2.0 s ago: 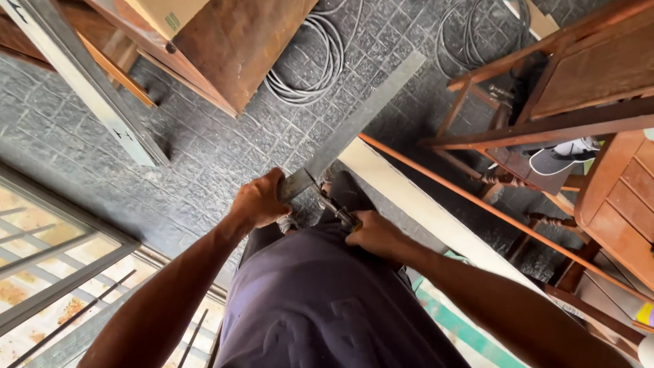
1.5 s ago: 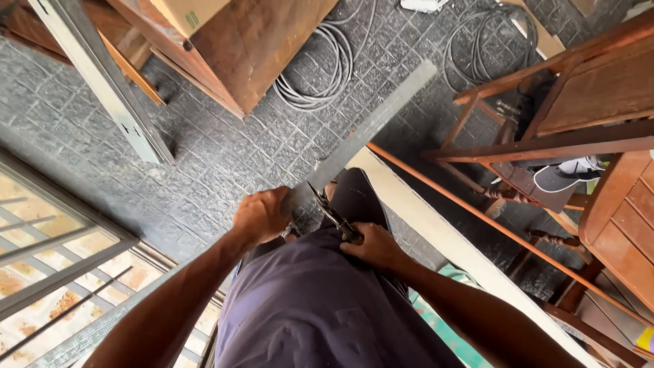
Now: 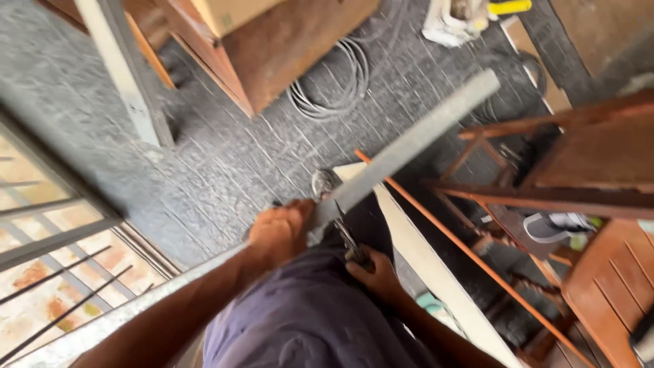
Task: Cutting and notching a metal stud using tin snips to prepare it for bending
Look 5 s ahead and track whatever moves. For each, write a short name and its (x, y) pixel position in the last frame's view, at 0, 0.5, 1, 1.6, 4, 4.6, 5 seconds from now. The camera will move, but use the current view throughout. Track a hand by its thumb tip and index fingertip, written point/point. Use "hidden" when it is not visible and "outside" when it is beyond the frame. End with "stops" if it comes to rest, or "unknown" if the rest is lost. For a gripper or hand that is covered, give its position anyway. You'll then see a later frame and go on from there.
long galvanized metal stud: (319, 217) (311, 221) (321, 215) (342, 186) (341, 12) (346, 182) (376, 219)
tin snips with yellow and black handles: (349, 240) (339, 240) (352, 244) (398, 266) hidden hidden hidden
left hand: (303, 225)/(306, 213) (289, 232)/(299, 208) (305, 227)/(307, 225) (336, 233)/(329, 217) (284, 135)/(278, 86) (316, 181)/(334, 153) (346, 236)/(361, 199)
right hand: (343, 265)/(347, 255) (335, 270)/(338, 267) (346, 273)/(352, 264) (380, 279)/(388, 261) outside (540, 143)/(528, 122) (571, 243)/(593, 197)

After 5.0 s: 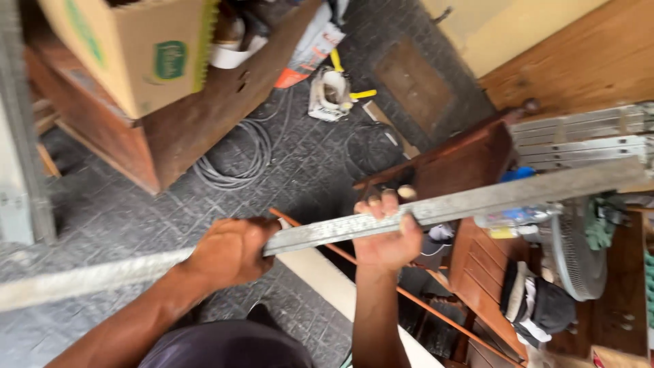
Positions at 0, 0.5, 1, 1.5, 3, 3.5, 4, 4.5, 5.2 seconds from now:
long galvanized metal stud: (291, 239) (378, 265) (344, 275) (329, 275) (316, 244) (312, 234) (308, 218) (303, 204) (299, 198)
left hand: (270, 262)/(278, 231) (321, 295)/(319, 268) (310, 301)/(310, 270) (303, 294)/(276, 271) (269, 270)/(281, 238) (273, 272)/(280, 245) (280, 272)/(287, 224) (285, 265)/(280, 218) (284, 259)/(278, 205)
right hand: (408, 220)/(411, 191) (463, 252)/(465, 226) (478, 248)/(475, 229) (476, 238)/(480, 218) (429, 252)/(456, 222) (417, 238)/(437, 208) (411, 219)/(433, 192) (395, 202)/(425, 173) (424, 207)/(422, 158)

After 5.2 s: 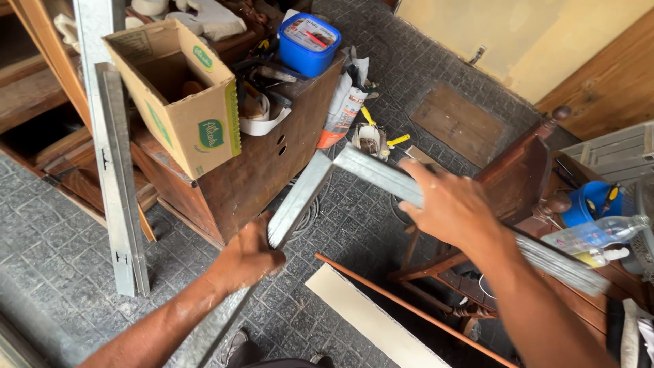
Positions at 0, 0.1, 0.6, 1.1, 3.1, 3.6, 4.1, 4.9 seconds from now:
long galvanized metal stud: (291, 213) (296, 213) (372, 271) (413, 263) (333, 225) (323, 234) (297, 238) (159, 272)
left hand: (283, 267)/(283, 225) (295, 276)/(293, 231) (332, 340)/(357, 311) (339, 346)/(367, 315) unknown
right hand: (404, 209)/(398, 166) (417, 209)/(400, 161) (536, 247)/(490, 196) (540, 189)/(510, 180) (394, 185)/(390, 187) (391, 195)/(385, 196) (387, 194)/(384, 199) (299, 237)/(290, 229)

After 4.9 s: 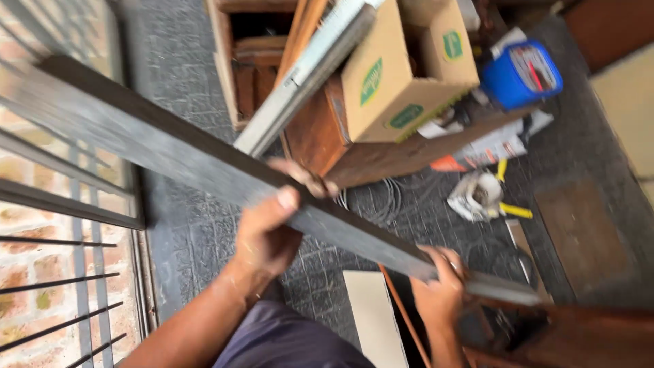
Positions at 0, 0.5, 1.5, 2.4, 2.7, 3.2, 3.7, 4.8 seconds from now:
long galvanized metal stud: (317, 220) (296, 183) (369, 158) (344, 151) (383, 97) (408, 156) (460, 148) (427, 338)
tin snips with yellow and black handles: (476, 82) (476, 82) (476, 82) (479, 78) (579, 108) (479, 308) (510, 354) outside
left hand: (292, 198)/(304, 182) (284, 140)/(296, 128) (386, 168)/(385, 165) (378, 161)/(367, 158) (394, 133)/(379, 125) (402, 177)/(387, 162) (454, 202)/(411, 172) (482, 353)/(468, 341)
right hand: (418, 260)/(419, 249) (329, 243)/(356, 203) (462, 109)/(464, 105) (490, 90)/(476, 74) (548, 145)/(549, 139) (473, 291)/(458, 288) (485, 364)/(493, 353) outside

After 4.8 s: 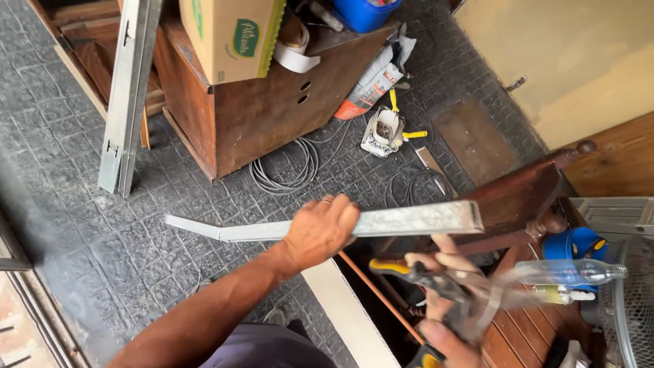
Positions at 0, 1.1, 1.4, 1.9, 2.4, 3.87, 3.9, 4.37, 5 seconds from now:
long galvanized metal stud: (312, 227) (265, 234) (270, 228) (264, 237) (325, 244) (260, 209) (259, 209) (301, 206) (332, 217)
tin snips with yellow and black handles: (450, 296) (445, 337) (433, 343) (436, 330) (464, 323) (458, 325) (459, 323) (472, 319) (462, 316)
left hand: (359, 220)/(347, 215) (334, 255)/(344, 247) (329, 243)/(340, 233) (314, 253)/(318, 262) (311, 241)/(324, 230) (266, 198)/(270, 200) (266, 199)/(270, 200) (253, 186)/(250, 167) (223, 166)/(240, 146)
right hand: (430, 319)/(449, 254) (429, 340)/(443, 296) (434, 359)/(432, 321) (433, 348)/(440, 306) outside/(422, 360) (477, 337)/(459, 295) (478, 335)/(460, 295) (481, 334)/(474, 294) (466, 336)/(459, 294)

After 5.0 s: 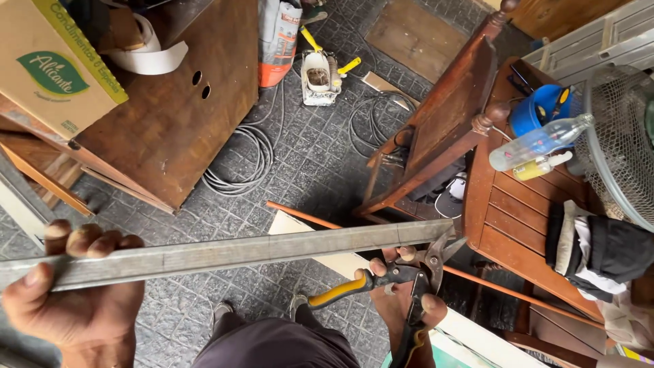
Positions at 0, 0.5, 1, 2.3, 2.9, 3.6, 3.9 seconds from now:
long galvanized metal stud: (215, 256) (214, 271) (210, 293) (201, 290) (194, 298) (195, 288) (227, 279)
tin snips with yellow and black handles: (411, 278) (401, 289) (414, 312) (411, 306) (416, 316) (441, 307) (434, 317)
left hand: (41, 274)/(57, 235) outside unknown
right hand: (423, 296)/(403, 253) (408, 310)/(392, 267) (427, 288)/(434, 248) (424, 280)/(423, 259) (429, 287)/(421, 260) (466, 309)/(447, 261) outside/(437, 309)

